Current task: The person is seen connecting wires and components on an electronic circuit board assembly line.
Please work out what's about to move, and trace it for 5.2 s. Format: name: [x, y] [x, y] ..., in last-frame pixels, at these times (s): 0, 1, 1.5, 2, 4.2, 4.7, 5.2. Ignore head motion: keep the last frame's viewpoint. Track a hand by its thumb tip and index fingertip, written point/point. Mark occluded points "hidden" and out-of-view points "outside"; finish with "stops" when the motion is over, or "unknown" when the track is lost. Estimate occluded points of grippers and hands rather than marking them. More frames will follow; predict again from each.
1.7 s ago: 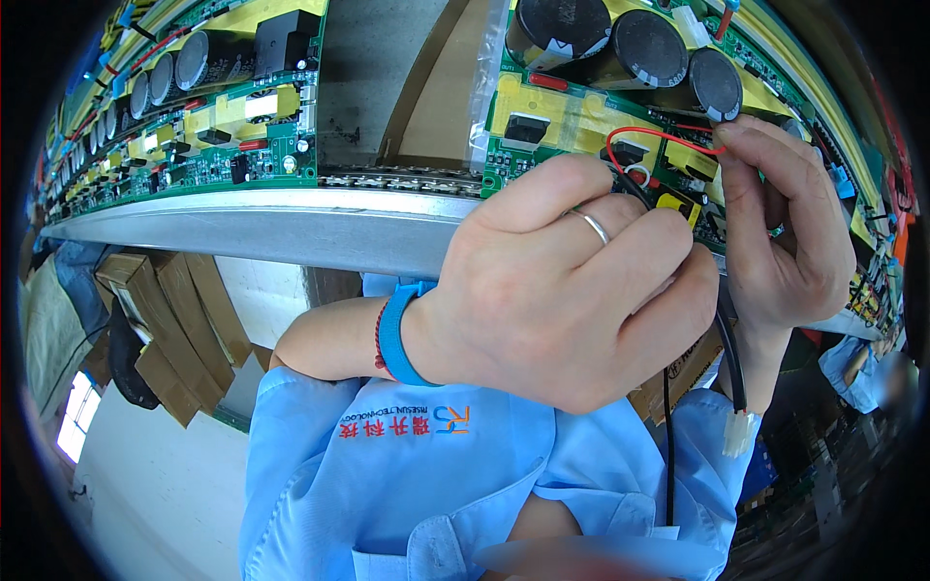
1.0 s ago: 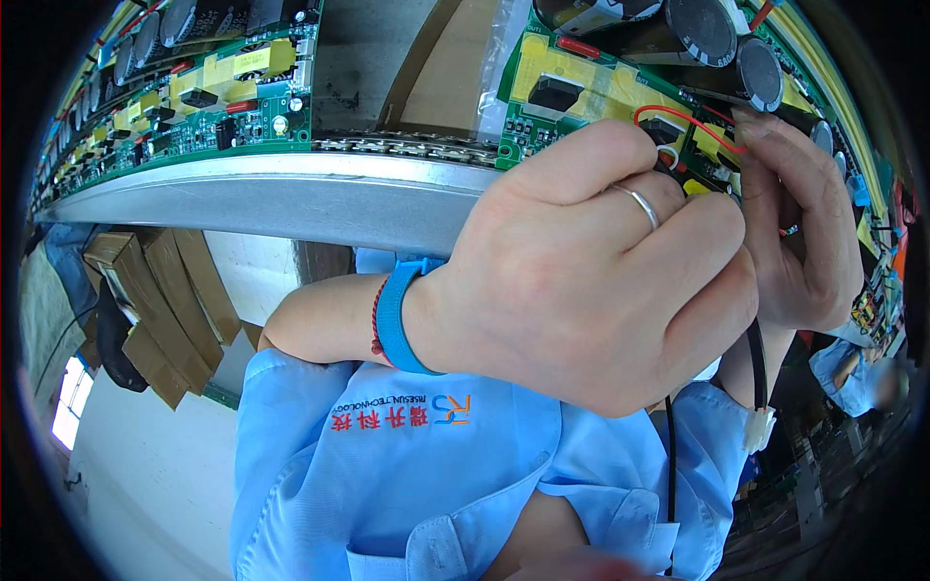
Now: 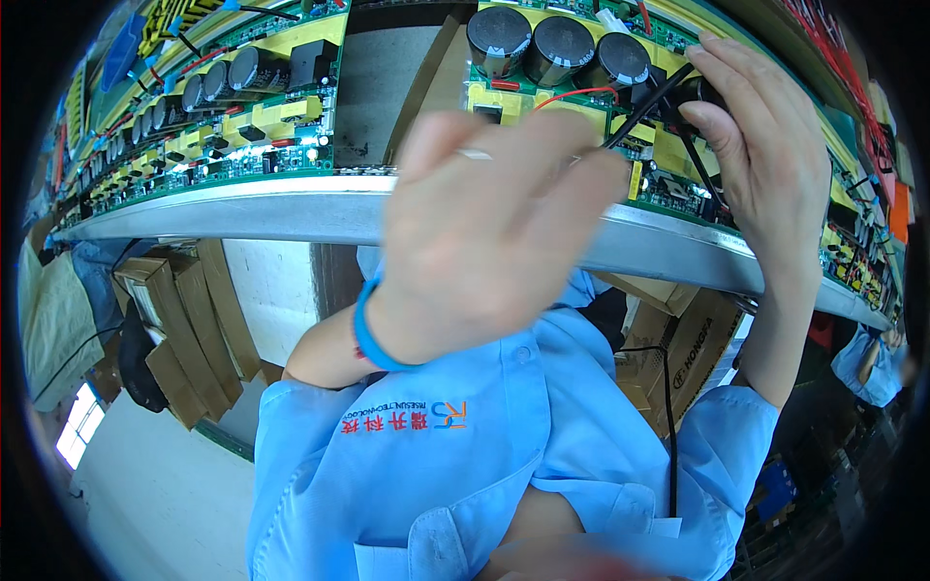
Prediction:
green circuit board with capacitors: [647, 109] [647, 109] [806, 214] [827, 213] stops
green circuit board with capacitors: [218, 113] [218, 113] [186, 148] [229, 115] [468, 75] stops
black cable with red lead and white plug: [639, 113] [826, 261] [826, 261] [826, 261] hidden hidden hidden
black cable with red lead and white plug: hidden hidden hidden hidden [880, 225] [826, 157] [791, 154]
left hand: [580, 178]/[601, 162] [583, 174]/[640, 155] [206, 188]/[198, 166] [175, 194]/[176, 179] [620, 184]/[665, 159] [714, 227]/[728, 195] [689, 277]/[695, 232]
right hand: [696, 102]/[699, 50] [629, 252]/[620, 194] [741, 261]/[715, 204] [763, 259]/[754, 217] unknown

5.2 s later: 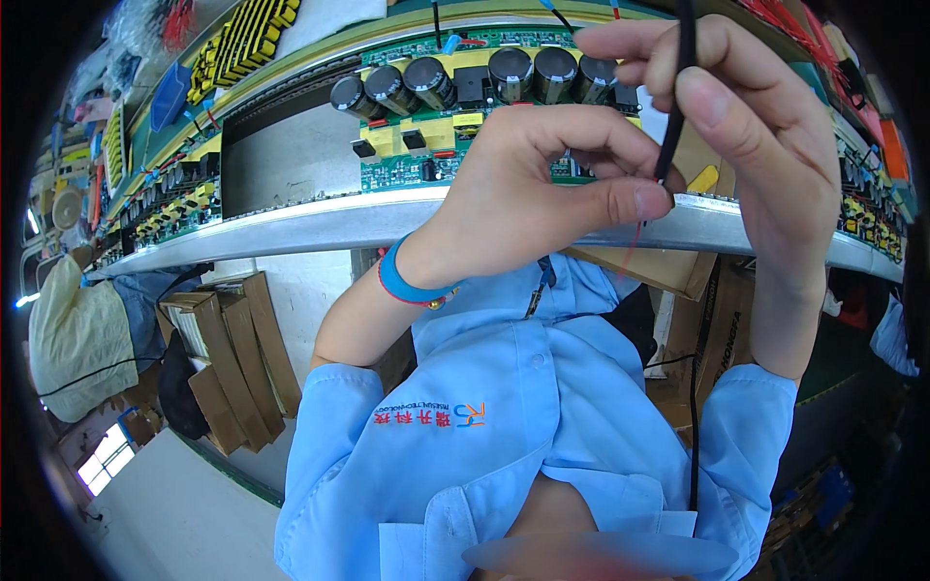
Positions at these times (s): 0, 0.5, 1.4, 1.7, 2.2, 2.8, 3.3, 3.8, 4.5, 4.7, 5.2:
black cable with red lead and white plug: [683, 80] [499, 337] [603, 337] [568, 287] [578, 261] [562, 292] [601, 229] [601, 226] [595, 230] [598, 232] [604, 230]
left hand: [660, 210]/[657, 176] [559, 266]/[564, 247] [580, 268]/[603, 246] [573, 239]/[590, 213] [585, 238]/[592, 215] [587, 236]/[598, 206] [565, 237]/[576, 201] [565, 232]/[577, 200] [566, 256]/[568, 222] [540, 277]/[560, 233] [573, 272]/[570, 233]
right hand: [717, 97]/[658, 63] [669, 249]/[663, 185] [635, 244]/[624, 217] [634, 225]/[621, 202] [616, 245]/[617, 209] [639, 236]/[616, 202] [620, 217]/[610, 201] [619, 213]/[612, 199] [636, 200]/[623, 182] stops

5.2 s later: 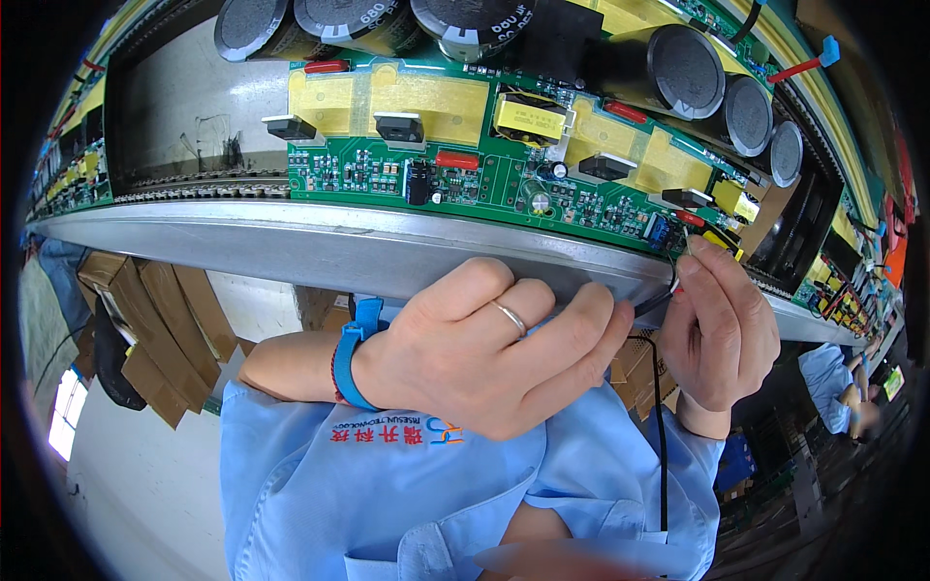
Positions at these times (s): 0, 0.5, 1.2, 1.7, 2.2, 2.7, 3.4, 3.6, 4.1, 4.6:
black cable with red lead and white plug: [642, 308] [573, 175] [614, 114] [608, 117] [607, 111] [588, 98] [591, 99] [596, 100] [603, 108] [759, 208]
left hand: [589, 348]/[603, 305] [603, 255]/[646, 250] [578, 203]/[648, 171] [595, 249]/[661, 226] [580, 258]/[660, 216] [585, 257]/[650, 218] [594, 256]/[653, 223] [598, 260]/[653, 229] [400, 270]/[410, 242] [345, 260]/[332, 212]
right hand: [693, 270]/[689, 255] [689, 250]/[691, 231] [679, 257]/[686, 225] [723, 308]/[741, 278] [786, 276]/[801, 269] [768, 204]/[773, 196] [759, 208]/[764, 201] [758, 209]/[763, 204] [768, 198]/[769, 190] unknown

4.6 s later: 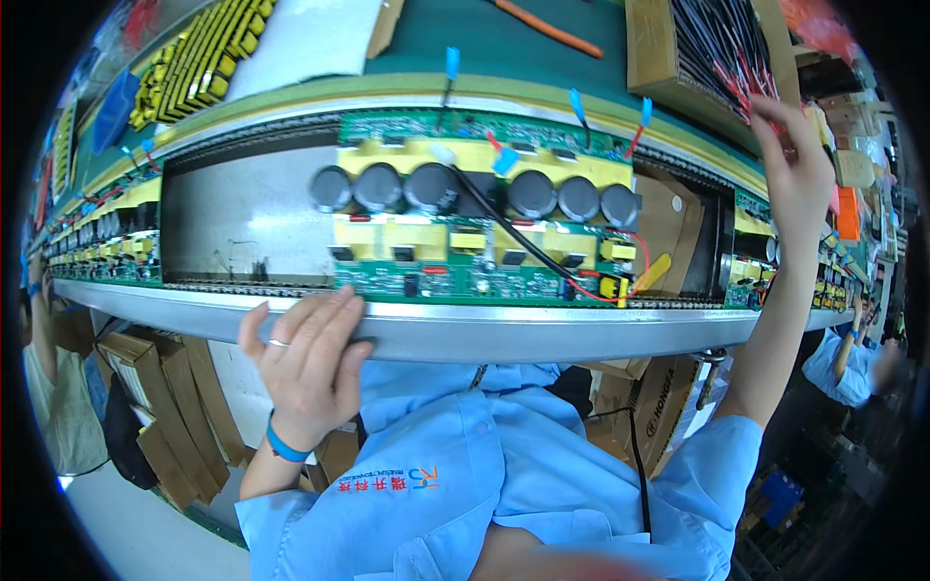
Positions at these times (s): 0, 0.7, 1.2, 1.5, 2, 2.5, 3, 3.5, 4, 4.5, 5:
black cable with red lead and white plug: hidden hidden hidden [788, 335] [749, 291] [716, 262] [433, 222] [511, 452] [473, 422] [486, 435] [564, 356]
small yellow and black transformer: hidden [259, 22] [367, 72] [561, 281] [570, 282] [613, 285] stops
left hand: [361, 334]/[354, 298] [249, 41]/[256, 3] [347, 110]/[362, 60] [549, 297]/[579, 277] [556, 297]/[589, 273] [596, 369]/[600, 344] [546, 343]/[540, 314] [517, 376]/[544, 366] [500, 355]/[520, 327] [521, 343]/[534, 308] [512, 385]/[545, 368]

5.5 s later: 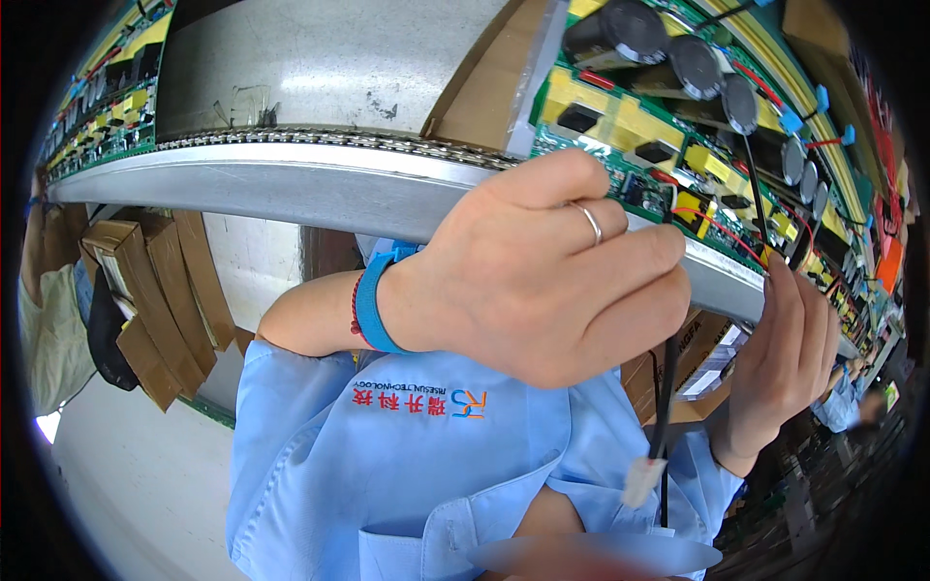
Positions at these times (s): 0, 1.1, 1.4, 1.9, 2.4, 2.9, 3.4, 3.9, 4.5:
green circuit board with capacitors: [756, 167] [756, 167] [756, 167] [756, 167] [756, 167] [756, 167] [756, 167] [782, 204] [813, 231]
green circuit board with capacitors: [109, 94] [109, 94] [109, 94] [109, 94] [109, 94] [109, 94] [109, 94] [147, 72] [153, 67]
black cable with red lead and white plug: [671, 349] [729, 309] [732, 312] [740, 298] [746, 143] [728, 141] [749, 174] [749, 174] hidden
left hand: [627, 286]/[652, 268] [661, 288]/[680, 261] [662, 293]/[681, 266] [674, 288]/[702, 256] [691, 182]/[741, 169] [687, 237]/[754, 241] [170, 140]/[159, 129] [87, 164]/[75, 161] [92, 159]/[79, 153]
right hand: [771, 280]/[779, 255] [748, 159]/[753, 147] [749, 161]/[752, 151] [750, 165]/[754, 148] [824, 199]/[838, 181] [823, 234]/[835, 211] [600, 269]/[553, 204] [651, 221]/[626, 159] [707, 222]/[695, 175]

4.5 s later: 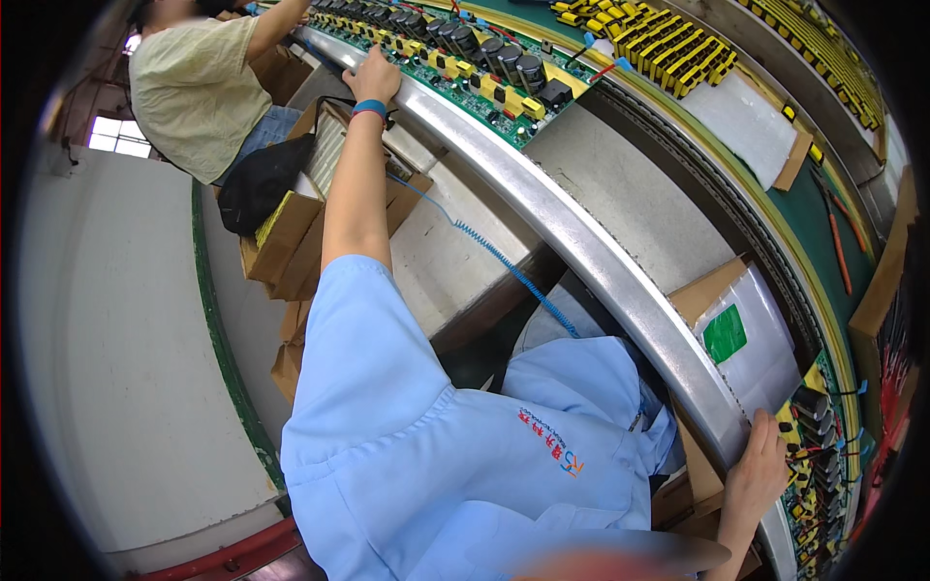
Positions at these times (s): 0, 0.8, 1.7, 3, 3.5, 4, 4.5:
green circuit board with capacitors: [817, 465] [819, 510] [824, 516] stops
green circuit board with capacitors: [477, 65] [587, 143] [727, 291] [712, 298] stops
green circuit board with capacitors: [356, 23] [424, 49] [574, 137] [569, 159] stops
left hand: [385, 64]/[377, 45] [426, 92]/[439, 74] [592, 181]/[601, 180] [595, 208]/[592, 178] [574, 206]/[582, 180] [599, 175]/[612, 161] [780, 107]/[770, 88]
right hand: [754, 445]/[763, 412] [782, 500]/[795, 466] [794, 518]/[804, 497] unknown

